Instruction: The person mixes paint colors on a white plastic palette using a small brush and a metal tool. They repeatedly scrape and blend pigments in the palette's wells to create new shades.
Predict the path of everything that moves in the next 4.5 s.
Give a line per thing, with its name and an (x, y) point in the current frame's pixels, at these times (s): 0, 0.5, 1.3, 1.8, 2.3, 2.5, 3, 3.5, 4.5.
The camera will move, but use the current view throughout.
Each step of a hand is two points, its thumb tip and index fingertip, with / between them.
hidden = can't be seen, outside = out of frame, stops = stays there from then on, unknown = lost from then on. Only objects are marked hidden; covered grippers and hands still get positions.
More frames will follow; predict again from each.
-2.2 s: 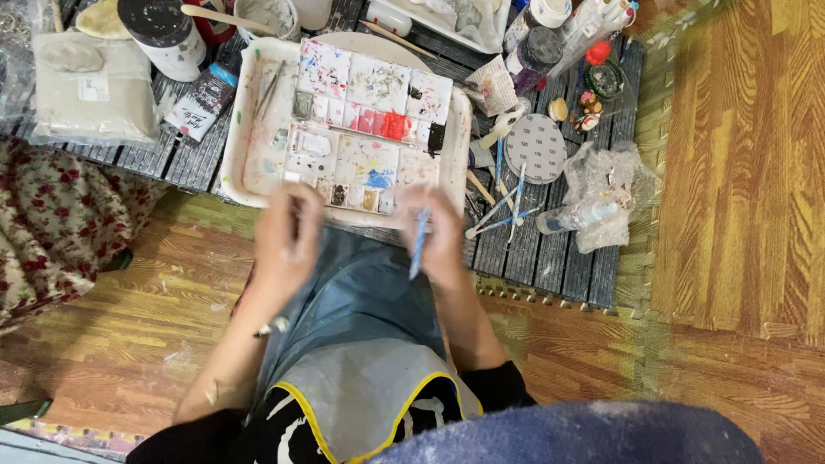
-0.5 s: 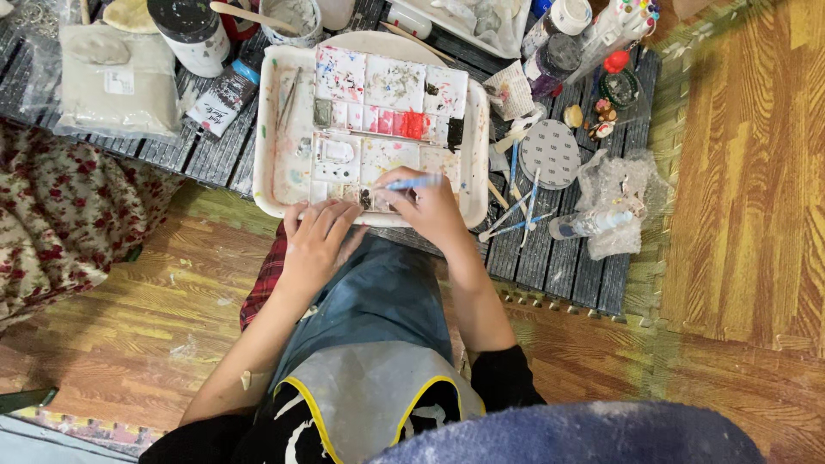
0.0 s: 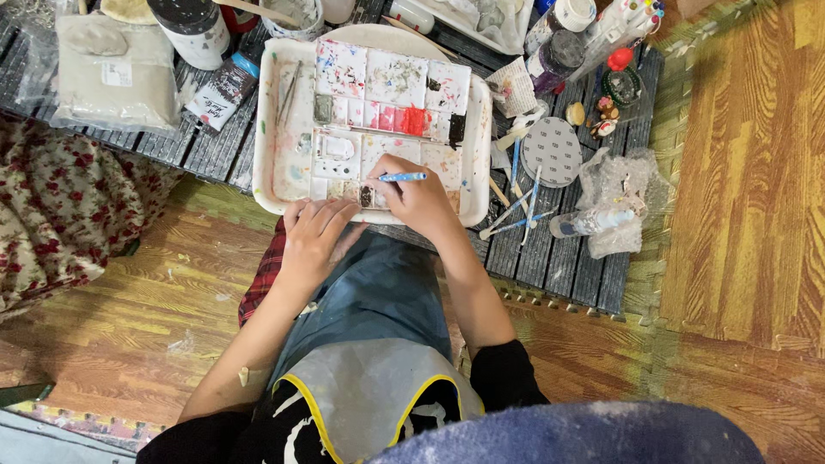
blue-handled craft tool: (397, 178) (394, 177) (390, 181) (382, 215) (391, 215) (400, 212) (504, 196) (495, 191) (392, 180)
left hand: (362, 224)/(355, 205) (362, 225)/(353, 207) (357, 227)/(350, 205) (359, 227)/(351, 206) (359, 226)/(352, 204) (359, 226)/(351, 205) (359, 226)/(347, 202) (344, 221)/(329, 195) (348, 215)/(345, 195)
right hand: (369, 182)/(375, 178) (365, 179)/(373, 176) (361, 188)/(368, 184) (360, 191)/(369, 182) (378, 201)/(374, 190) (377, 199)/(381, 189) (488, 173)/(505, 167) (486, 163)/(481, 146) (375, 186)/(377, 177)

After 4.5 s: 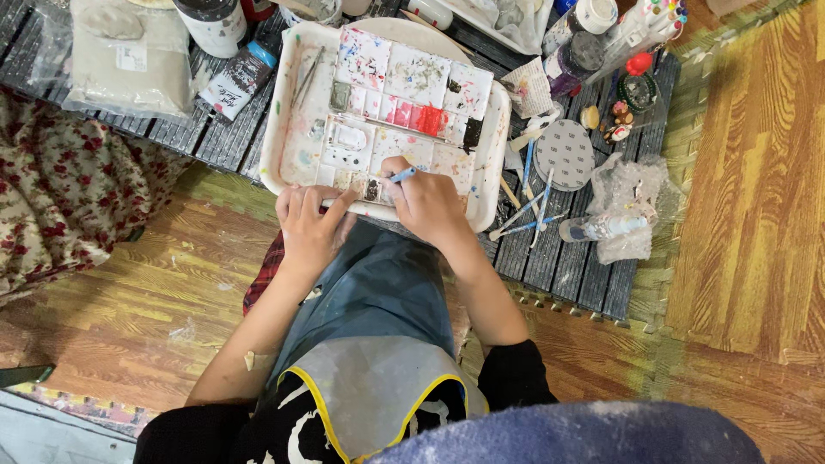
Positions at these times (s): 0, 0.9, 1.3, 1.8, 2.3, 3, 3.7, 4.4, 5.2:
blue-handled craft tool: (401, 177) (381, 159) (387, 159) (380, 171) (395, 164) (387, 174) (482, 140) (484, 132) (484, 132)
metal tweezers: (307, 79) (307, 79) (307, 79) (307, 79) (307, 79) (307, 79) (309, 89) (423, 193) (405, 199)
left hand: (354, 210)/(353, 190) (352, 211)/(352, 189) (353, 211)/(354, 188) (353, 212)/(354, 189) (353, 212)/(354, 190) (354, 211)/(357, 187) (303, 90)/(292, 82) (372, 228)/(365, 201) (360, 223)/(364, 207)
right hand: (383, 182)/(385, 173) (374, 179)/(374, 154) (373, 174)/(375, 167) (371, 182)/(376, 173) (383, 177)/(382, 169) (377, 181)/(375, 175) (469, 160)/(489, 144) (409, 197)/(403, 188) (393, 199)/(389, 195)

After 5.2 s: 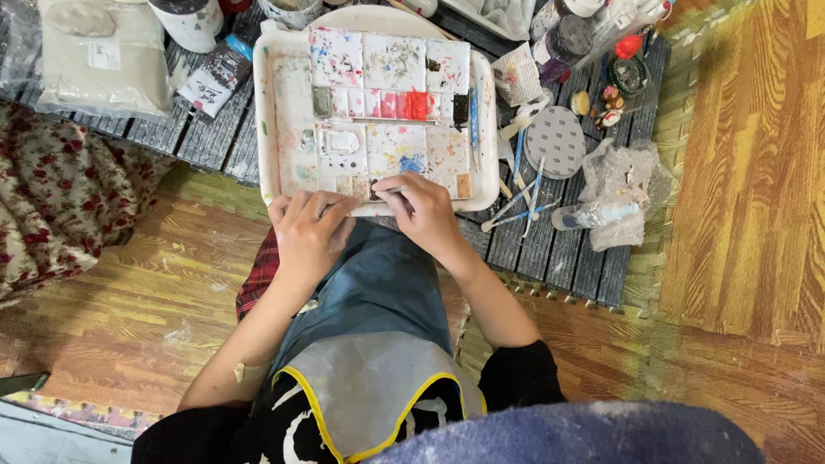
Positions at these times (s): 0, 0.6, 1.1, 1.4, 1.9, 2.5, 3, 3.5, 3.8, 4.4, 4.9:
metal tweezers: (396, 192) (403, 181) (402, 184) (409, 181) (413, 179) (417, 179) (407, 189) (416, 180) (418, 180) (408, 189) (407, 190)
left hand: (352, 217)/(356, 202) (356, 218)/(358, 201) (356, 216)/(358, 201) (359, 217)/(363, 201) (361, 219)/(366, 202) (362, 220)/(366, 202) (362, 221)/(366, 203) (361, 220)/(367, 202) (366, 222)/(366, 202) stops
right hand: (385, 192)/(380, 188) (389, 186)/(393, 180) (387, 185)/(392, 183) (392, 181)/(396, 182) (396, 183)/(402, 181) (397, 186)/(405, 181) (393, 188)/(396, 187) (400, 185)/(407, 181) (402, 184)/(407, 180) (393, 191)/(394, 184) (392, 192)/(395, 186)

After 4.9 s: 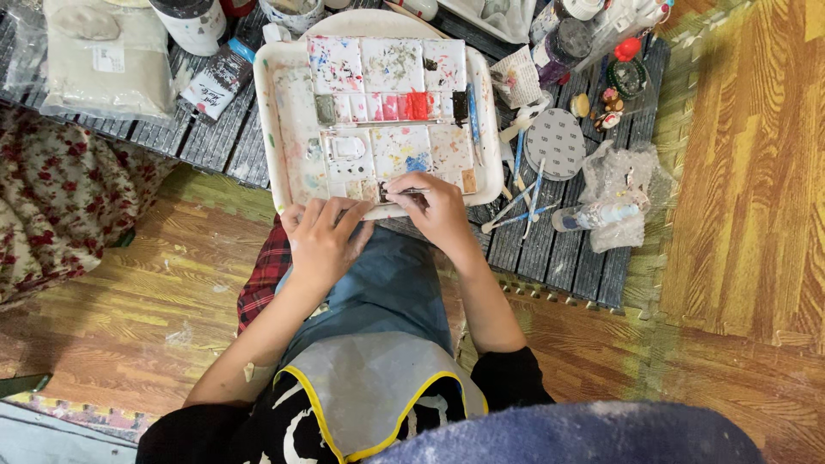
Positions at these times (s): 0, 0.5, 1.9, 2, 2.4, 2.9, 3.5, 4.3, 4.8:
metal tweezers: (407, 192) (417, 181) (427, 188) (431, 186) (420, 183) (413, 198) (395, 195) (408, 203) (411, 201)
left hand: (369, 221)/(366, 201) (368, 221)/(365, 203) (396, 206)/(397, 189) (383, 203)/(383, 193) (294, 161)/(290, 151) (369, 223)/(365, 202) stops
right hand: (393, 194)/(396, 187) (401, 183)/(404, 181) (415, 185)/(421, 185) (418, 184)/(423, 181) (410, 186)/(411, 181) (400, 199)/(402, 192) (394, 191)/(393, 187) (397, 202)/(403, 199) (402, 202)/(405, 194)

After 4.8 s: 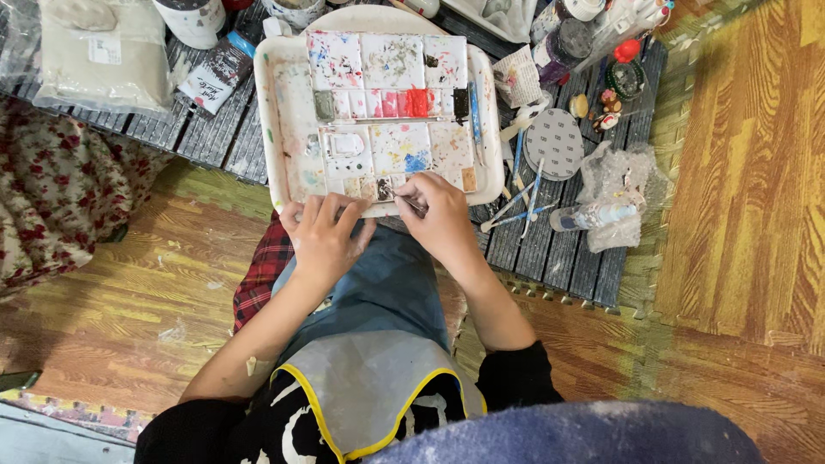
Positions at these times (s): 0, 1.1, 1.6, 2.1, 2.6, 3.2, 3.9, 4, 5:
metal tweezers: (409, 200) (397, 196) (394, 192) (399, 191) (394, 192) (399, 191) (405, 187) stops
right hand: (399, 200)/(403, 192) (388, 191)/(404, 190) (382, 189)/(400, 187) (390, 190)/(407, 185) (385, 186)/(402, 186) (390, 188)/(409, 187) (389, 187)/(410, 181) (390, 187)/(411, 181) (395, 181)/(414, 178)

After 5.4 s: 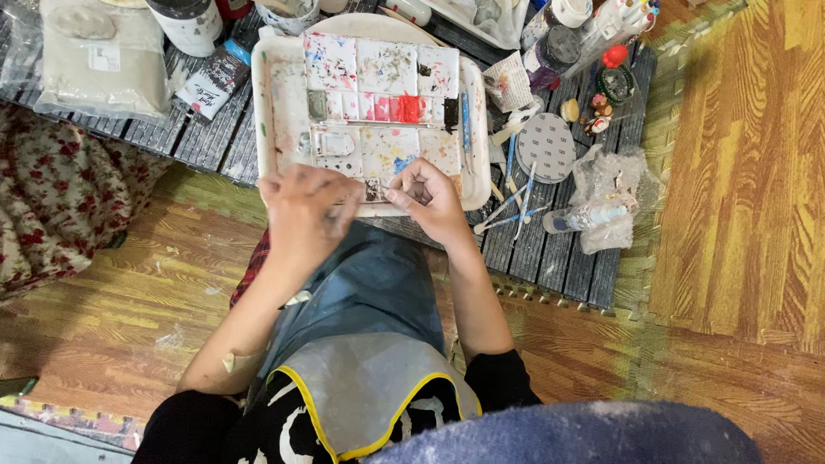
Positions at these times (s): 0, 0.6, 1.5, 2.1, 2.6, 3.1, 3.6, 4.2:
metal tweezers: (402, 189) (396, 183) (403, 179) (385, 168) (377, 167) (381, 163) (370, 167) (368, 169)
left hand: (355, 196)/(354, 193) (369, 227)/(364, 201) (354, 220)/(352, 195) (359, 220)/(354, 196) (351, 217)/(352, 191) (348, 216)/(351, 192) stops
right hand: (392, 194)/(409, 189) (394, 188)/(395, 169) (400, 189)/(403, 177) (383, 161)/(380, 161) (379, 161)/(374, 164) (381, 158)/(376, 162) (366, 159)/(365, 161) (366, 163)/(363, 161)

